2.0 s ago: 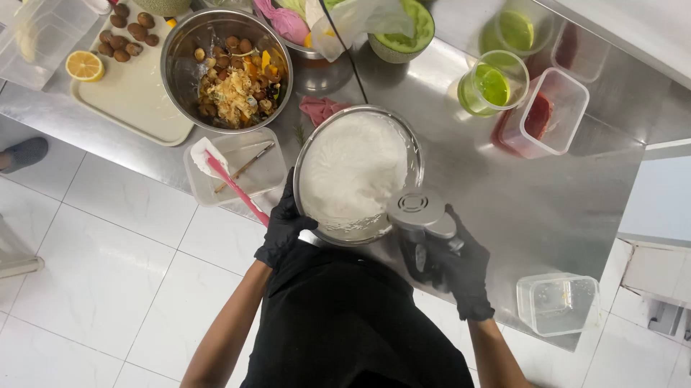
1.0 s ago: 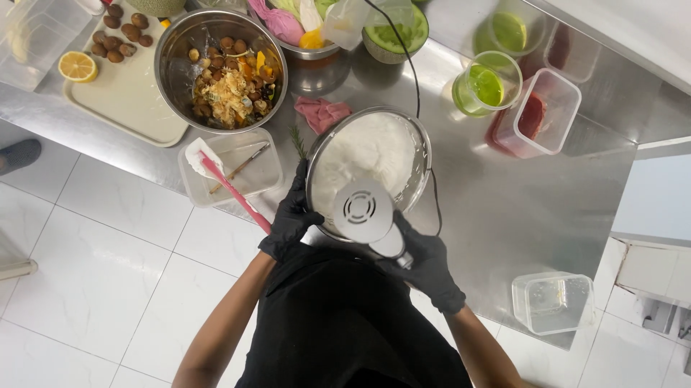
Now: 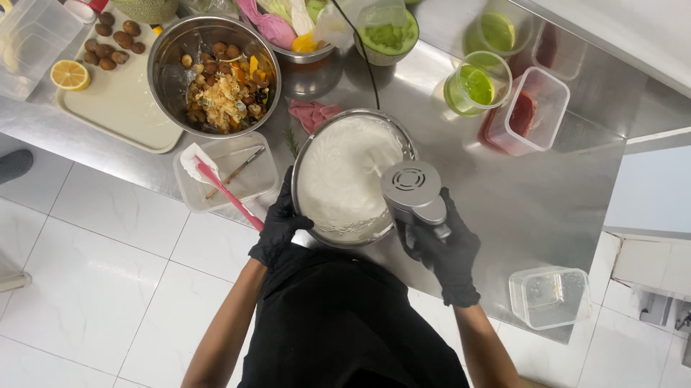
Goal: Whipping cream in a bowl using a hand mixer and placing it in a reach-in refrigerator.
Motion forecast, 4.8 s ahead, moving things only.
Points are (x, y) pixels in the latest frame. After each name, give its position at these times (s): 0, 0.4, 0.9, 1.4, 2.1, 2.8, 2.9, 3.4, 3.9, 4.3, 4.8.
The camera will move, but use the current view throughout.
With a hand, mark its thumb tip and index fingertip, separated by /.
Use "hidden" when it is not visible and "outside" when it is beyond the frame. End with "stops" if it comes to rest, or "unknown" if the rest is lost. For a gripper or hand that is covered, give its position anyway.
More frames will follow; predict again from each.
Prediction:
silver and black hand mixer: (415, 205) (393, 241) (387, 219) (402, 206) (408, 222) (371, 196) (382, 188) (416, 221) (369, 217) (411, 197) (368, 219)
left hand: (310, 225)/(311, 194) (299, 221)/(299, 186) (311, 221)/(299, 169) (309, 223)/(301, 169) (308, 224)/(293, 175) (306, 227)/(293, 180) (305, 228)/(303, 190) (306, 223)/(304, 185) (308, 223)/(312, 193) (306, 225)/(307, 191) (310, 224)/(316, 197)
right hand: (416, 230)/(441, 192) (401, 264)/(418, 222) (400, 242)/(416, 202) (409, 222)/(431, 187) (415, 234)/(435, 200) (383, 217)/(397, 176) (394, 205)/(410, 165) (427, 240)/(444, 203) (386, 242)/(400, 199) (426, 215)/(443, 182) (385, 250)/(399, 209)

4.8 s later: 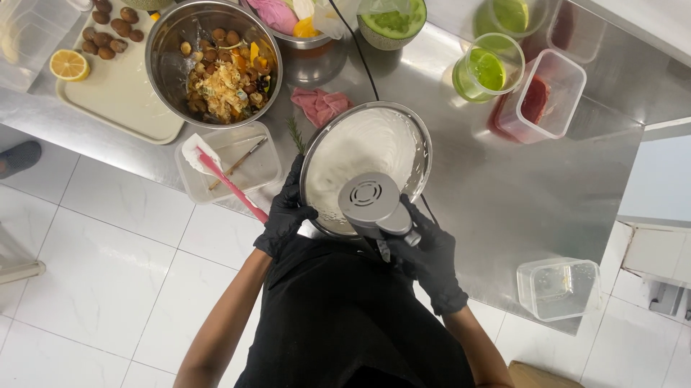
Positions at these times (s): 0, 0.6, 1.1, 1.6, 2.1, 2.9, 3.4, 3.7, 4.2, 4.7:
silver and black hand mixer: (374, 209) (390, 220) (413, 186) (394, 200) (403, 193) (413, 182) (417, 219) (383, 189) (412, 190) (384, 225)
steel bowl of whipped cream: (366, 169) (366, 169) (360, 165) (362, 165) (358, 166) (368, 169) (353, 165) (370, 166) (360, 165) (353, 163)
left hand: (314, 214)/(320, 187) (314, 212)/(316, 182) (312, 210)/(313, 192) (314, 215)/(312, 176) (312, 213)/(312, 186) (320, 216)/(314, 173) (308, 215)/(306, 188) (323, 213)/(323, 179) (314, 215)/(313, 192) (308, 210)/(297, 169)
right hand: (390, 240)/(405, 199) (397, 249)/(415, 207) (425, 209)/(447, 171) (410, 213)/(422, 175) (413, 202)/(432, 168) (414, 206)/(444, 170) (422, 238)/(445, 201) (383, 234)/(416, 184) (408, 217)/(442, 181) (395, 258)/(411, 215)

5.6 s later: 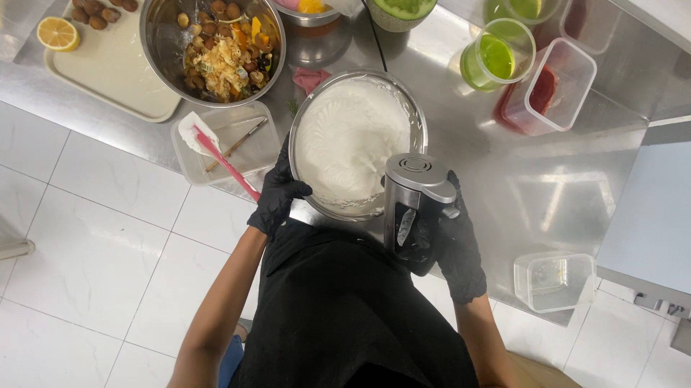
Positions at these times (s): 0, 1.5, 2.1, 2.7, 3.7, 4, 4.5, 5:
silver and black hand mixer: (416, 205) (482, 190) (480, 214) (427, 201) (466, 199) (418, 213) (417, 204) (430, 208)
steel bowl of whipped cream: (358, 145) (346, 146) (345, 138) stops
metal mixer beater: hidden (344, 164) (347, 146) (346, 146) (321, 133) (363, 171) (367, 173) (381, 172)
metal mixer beater: hidden (394, 113) (405, 141) (379, 163) (395, 132) hidden hidden hidden
left hand: (308, 188)/(306, 157) (300, 182)/(299, 160) (365, 190)/(355, 189) (343, 183)/(340, 184) (299, 155)/(291, 160) (346, 183)/(335, 187) (358, 179)/(355, 179) (376, 180)/(377, 174)
right hand: (451, 200)/(446, 174) (520, 242)/(538, 171) (524, 247)/(531, 197) (441, 207)/(450, 157) (516, 235)/(519, 172) (443, 210)/(451, 175) (454, 187)/(445, 159) (481, 179)/(462, 181)

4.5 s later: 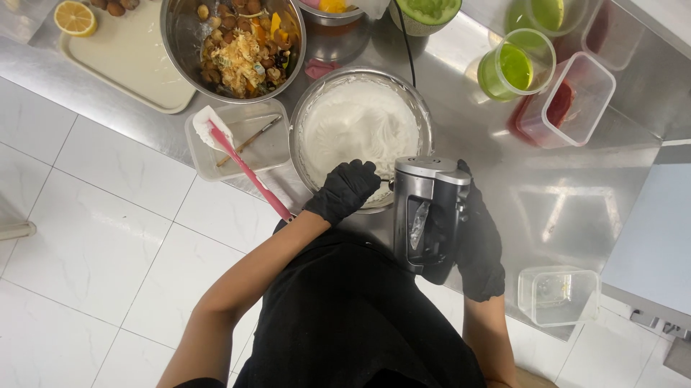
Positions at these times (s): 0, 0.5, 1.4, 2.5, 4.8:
metal mixer beater: (378, 178) (392, 178) hidden hidden hidden
left hand: (368, 183)/(366, 184) (386, 185)/(388, 179) (385, 190)/(394, 189) (384, 188)/(387, 182) (345, 186)/(355, 196)
right hand: (468, 199)/(460, 169) (493, 191)/(474, 191) (492, 197)/(469, 172) (459, 184)/(451, 160) unknown

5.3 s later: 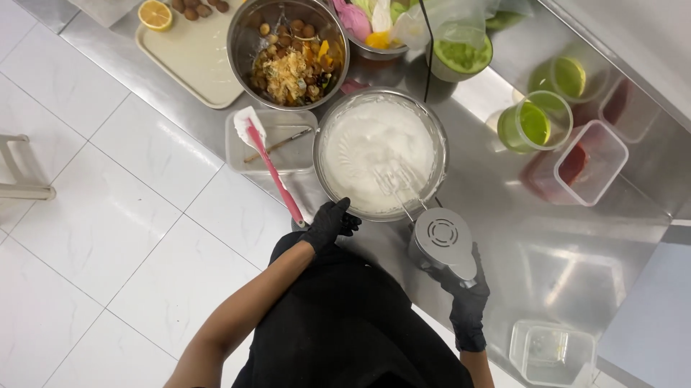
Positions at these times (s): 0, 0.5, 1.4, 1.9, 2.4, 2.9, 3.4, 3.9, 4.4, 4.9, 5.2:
silver and black hand mixer: (442, 244) (455, 269) (476, 254) (480, 249) (484, 248) (480, 255) (481, 243) (525, 252) (534, 238) (528, 242) (528, 242)
metal mixer beater: (391, 189) (407, 201) (407, 220) (416, 201) (412, 198) (413, 195) (409, 195) (418, 182) (384, 171) (388, 185) (391, 179)
metal mixer beater: (408, 181) (427, 195) (420, 207) (434, 190) (431, 189) (430, 185) (424, 185) (432, 169) (408, 162) (407, 179) (412, 179)
left hand: (347, 198)/(355, 209) (348, 199)/(352, 212) (351, 201)/(353, 211) (350, 199)/(355, 211) (427, 234)/(446, 219) (463, 220)/(471, 223) (455, 211)/(465, 216) (453, 200)/(461, 208) (402, 202)/(410, 197) (408, 220)/(416, 229) (391, 218)/(396, 230)
right hand: (447, 274)/(473, 247) (450, 294)/(461, 281) (491, 260)/(496, 252) (484, 265)/(496, 254) (485, 275)/(483, 274) (484, 258)/(485, 244) (483, 254)/(493, 242) (549, 257)/(545, 258) (559, 247)/(553, 238) (426, 251)/(410, 248) (418, 237)/(407, 244)

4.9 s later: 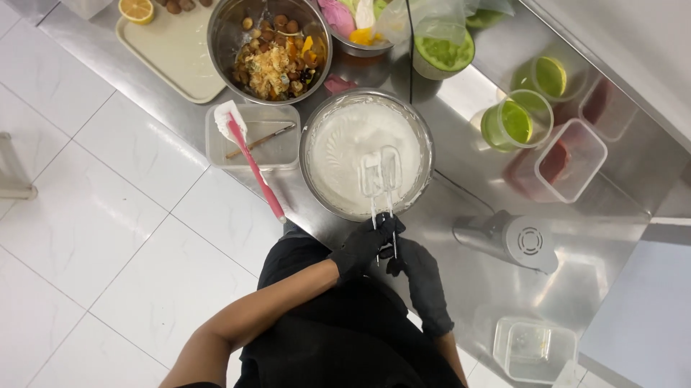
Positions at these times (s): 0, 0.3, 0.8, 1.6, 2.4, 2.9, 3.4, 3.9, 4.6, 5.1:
metal mixer beater: (371, 185) (373, 178) (338, 163) (332, 171) (332, 170) (335, 170) (340, 172) (344, 172) (346, 172) (351, 170)
metal mixer beater: (390, 179) (394, 179) (413, 185) (419, 193) (419, 184) (411, 185) (431, 186) (445, 192) (428, 182) (436, 196)
left hand: (391, 220)/(398, 229) (373, 217)/(377, 230) (336, 195)/(326, 226) (336, 201)/(327, 223) (336, 202)/(329, 222) (337, 202)/(332, 222) (341, 203)/(336, 220) (342, 201)/(340, 219) (346, 200)/(345, 220) (350, 200)/(348, 221)
right hand: (407, 251)/(392, 248) (399, 236)/(389, 244) (426, 243)/(413, 249) (419, 242)/(409, 245) (419, 244)/(409, 247) (421, 241)/(413, 252) (428, 241)/(419, 246) (427, 242)/(416, 246) stops

